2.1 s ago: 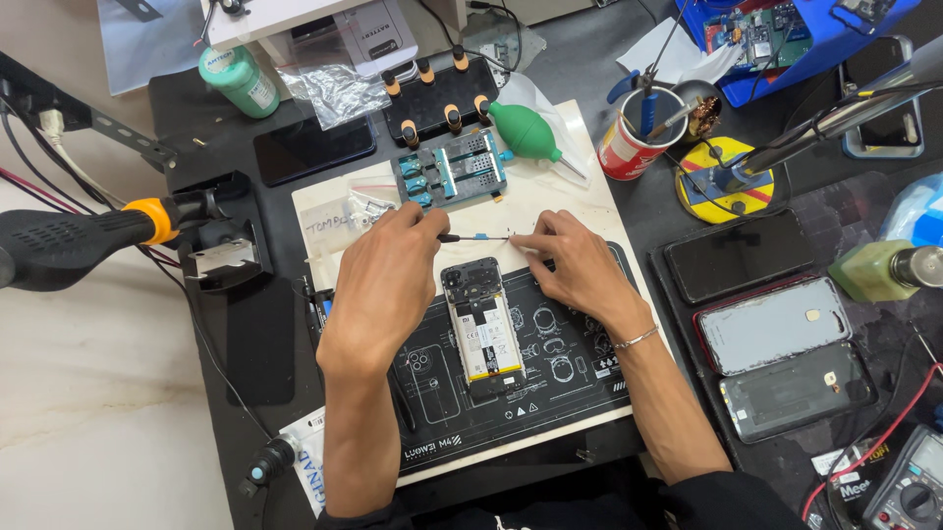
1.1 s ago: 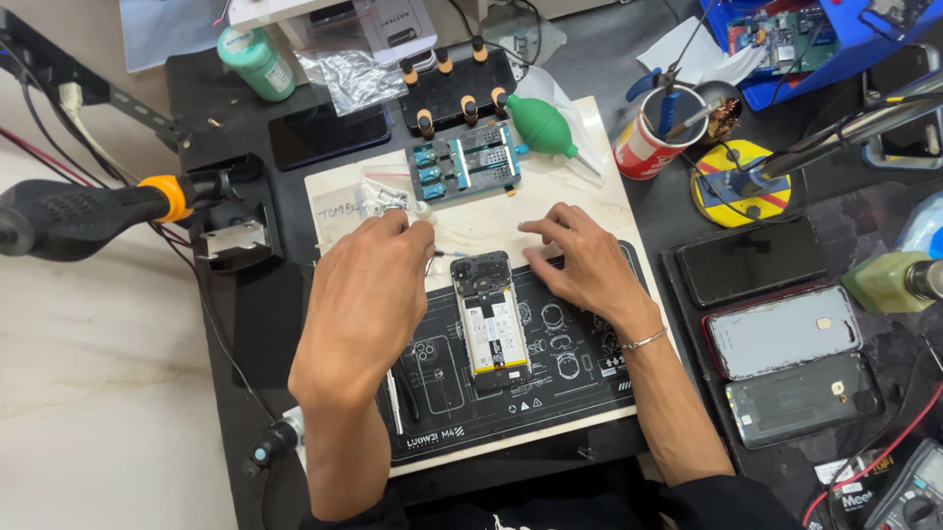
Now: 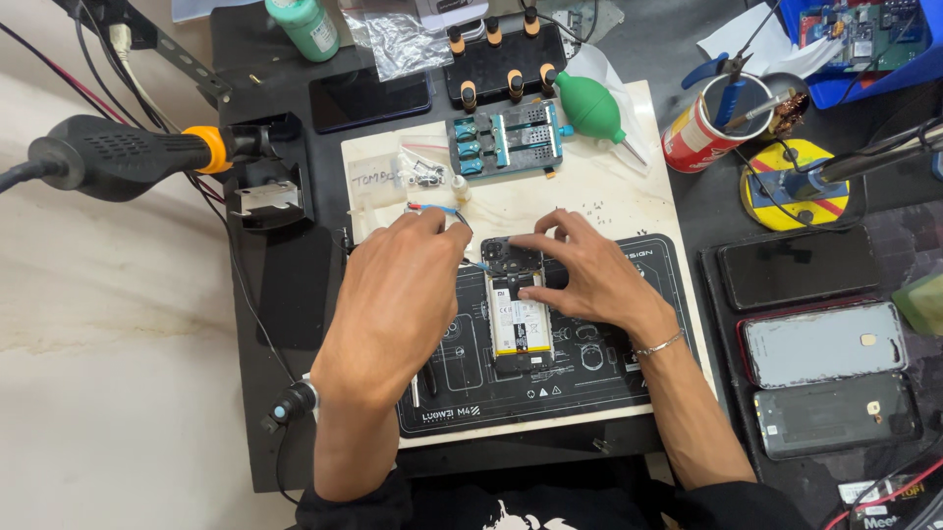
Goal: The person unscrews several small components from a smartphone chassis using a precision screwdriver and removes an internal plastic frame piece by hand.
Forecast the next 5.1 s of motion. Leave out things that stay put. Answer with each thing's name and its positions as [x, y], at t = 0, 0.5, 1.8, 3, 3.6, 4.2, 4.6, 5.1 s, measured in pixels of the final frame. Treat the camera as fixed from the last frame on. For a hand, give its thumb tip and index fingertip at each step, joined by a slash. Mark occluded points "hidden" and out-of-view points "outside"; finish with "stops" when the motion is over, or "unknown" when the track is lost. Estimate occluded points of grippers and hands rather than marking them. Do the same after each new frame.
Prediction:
black precision screwdriver with blue band: [466, 262] [447, 258] [505, 250] hidden hidden hidden hidden hidden
left hand: [431, 266]/[451, 244] [419, 255]/[431, 247] [474, 249]/[484, 238] [494, 271]/[520, 228] [494, 264]/[506, 245] [495, 268]/[507, 247] [503, 283]/[521, 239] [491, 287]/[519, 244]
right hand: [524, 301]/[513, 242] [526, 305]/[525, 257] [546, 323]/[527, 225] [546, 316]/[533, 229] [542, 329]/[539, 232] [542, 326]/[537, 233] [541, 325]/[542, 231] [542, 318]/[543, 232]

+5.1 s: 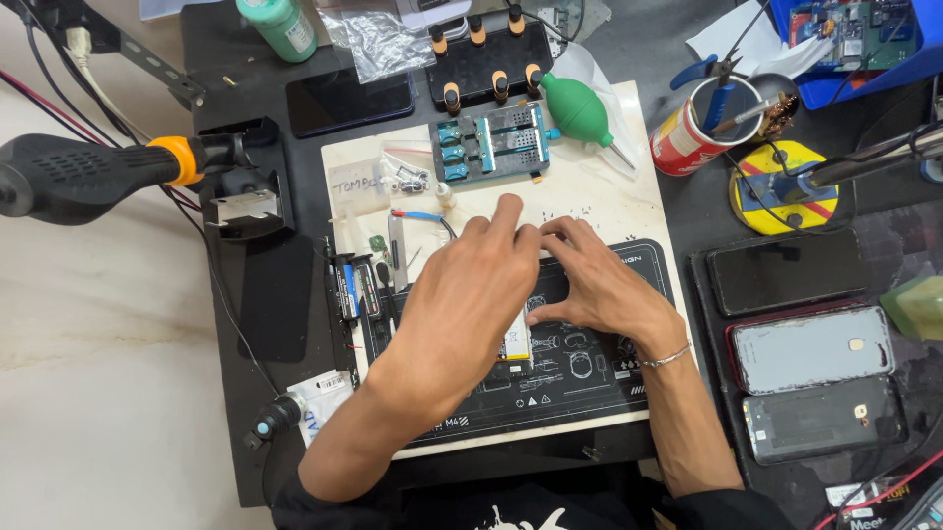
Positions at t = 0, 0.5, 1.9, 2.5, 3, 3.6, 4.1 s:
left hand: [478, 301]/[507, 257] [477, 272]/[493, 239] [498, 312]/[516, 245] [499, 283]/[512, 246] [496, 304]/[518, 254] [496, 294]/[529, 241] [502, 312]/[522, 255]

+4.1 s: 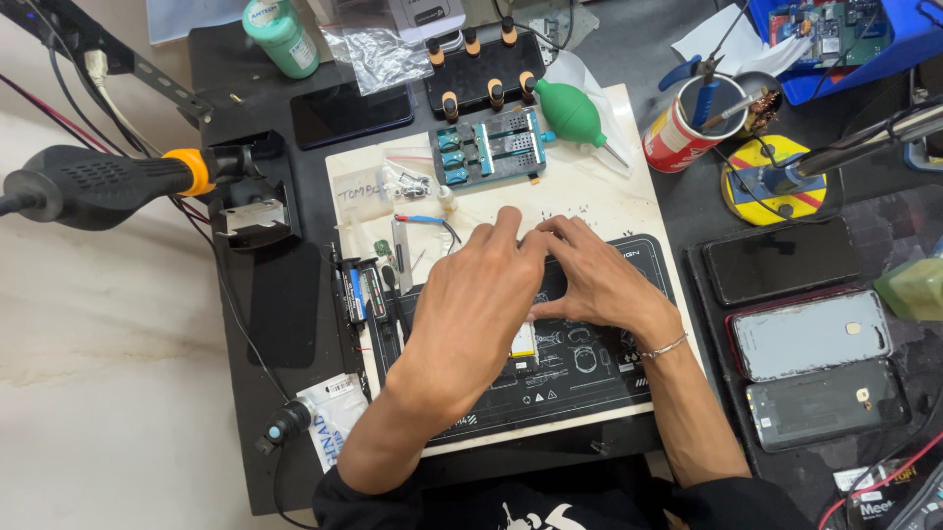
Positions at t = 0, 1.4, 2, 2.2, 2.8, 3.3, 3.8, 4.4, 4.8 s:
black precision screwdriver with blue band: hidden hidden hidden hidden hidden hidden hidden [492, 259] [502, 237]
left hand: [504, 303]/[521, 246] [491, 286]/[505, 246] [500, 273]/[502, 247] [505, 306]/[508, 242] [483, 266]/[483, 249] [485, 278]/[493, 243] [472, 268]/[475, 241] [454, 262]/[459, 241] [462, 256]/[476, 242]
right hand: [530, 320]/[532, 241] [530, 322]/[530, 238] [530, 321]/[531, 235] [531, 321]/[530, 235] [529, 321]/[528, 247] [526, 319]/[529, 245] [526, 317]/[527, 244] [529, 311]/[529, 247] [566, 245]/[574, 215]

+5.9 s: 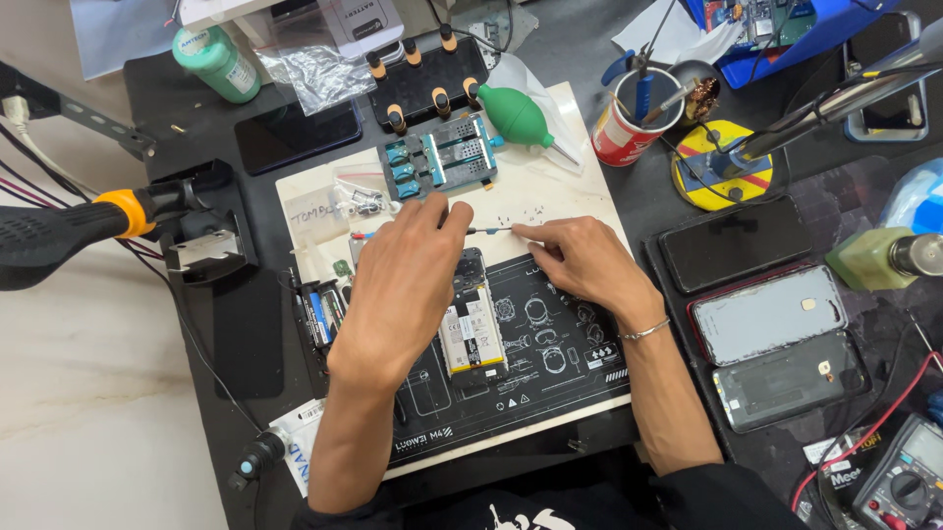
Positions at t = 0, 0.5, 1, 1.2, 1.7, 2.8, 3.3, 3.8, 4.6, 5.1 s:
black precision screwdriver with blue band: [471, 231] [464, 237] [438, 268] [434, 278] [442, 273] hidden hidden hidden hidden hidden
left hand: [429, 259]/[453, 227] [426, 261]/[445, 228] [421, 275]/[419, 269] [428, 272]/[416, 270] [412, 278]/[424, 260] [470, 293]/[477, 261] [478, 305]/[493, 260] [487, 281]/[502, 239] [469, 260]/[478, 232] [487, 291]/[488, 234]
right hand: [533, 249]/[513, 227] [533, 249]/[512, 224] [519, 259]/[502, 226] [494, 293]/[478, 242] [492, 314]/[472, 245] [492, 309]/[496, 258] [496, 305]/[502, 259] [493, 321]/[499, 253] [495, 325]/[495, 260] [493, 319]/[502, 253]

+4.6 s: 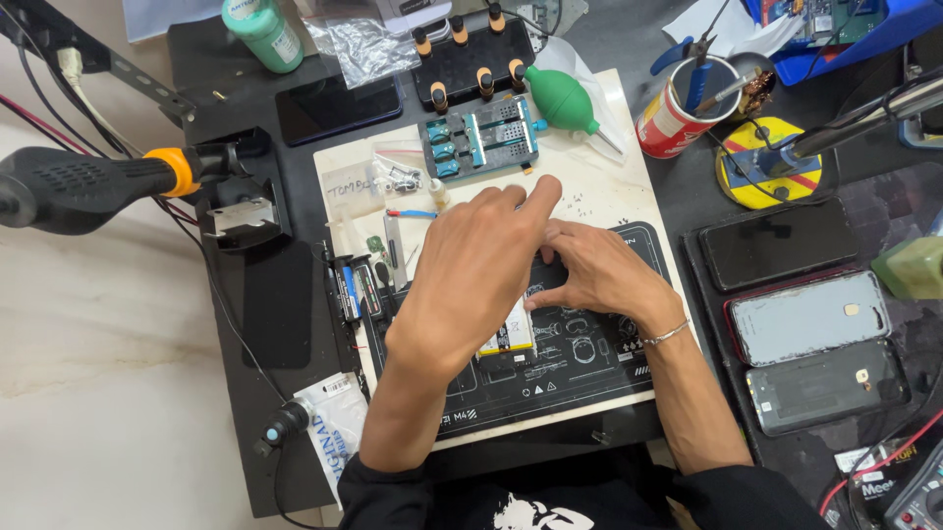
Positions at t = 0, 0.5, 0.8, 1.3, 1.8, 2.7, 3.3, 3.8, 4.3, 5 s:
left hand: [520, 237]/[533, 209] [537, 270]/[546, 210] [526, 264]/[539, 227] [498, 244]/[513, 227] [509, 277]/[534, 246] [527, 280]/[542, 239] [513, 257]/[530, 225] [514, 241]/[522, 228] [498, 250]/[496, 228] [478, 222]/[470, 226]
right hand: [530, 310]/[534, 245] [528, 304]/[541, 239] [525, 309]/[544, 250] [527, 309]/[521, 231] [528, 309]/[549, 252] [527, 309]/[551, 254] [529, 310]/[547, 256] [531, 311]/[538, 250] [530, 310]/[516, 229] [570, 249]/[579, 221]

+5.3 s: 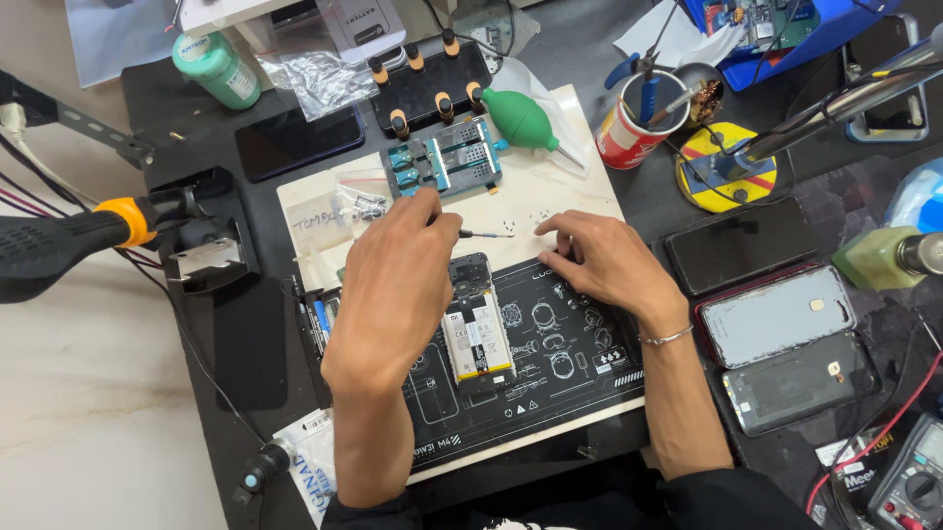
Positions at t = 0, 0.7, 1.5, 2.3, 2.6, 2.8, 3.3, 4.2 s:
black precision screwdriver with blue band: [464, 234] [478, 233] [466, 236] [455, 237] [452, 238] [451, 239] stops
left hand: [430, 254]/[445, 237] [444, 258]/[455, 245] [433, 258]/[442, 248] [427, 249]/[430, 250] [420, 259]/[426, 256] stops
right hand: [543, 258]/[541, 233] [541, 267]/[517, 235] [540, 266]/[512, 233] [535, 267]/[509, 235] [534, 264]/[510, 231] [532, 257]/[515, 227] [531, 261]/[509, 230] [527, 262]/[507, 231]

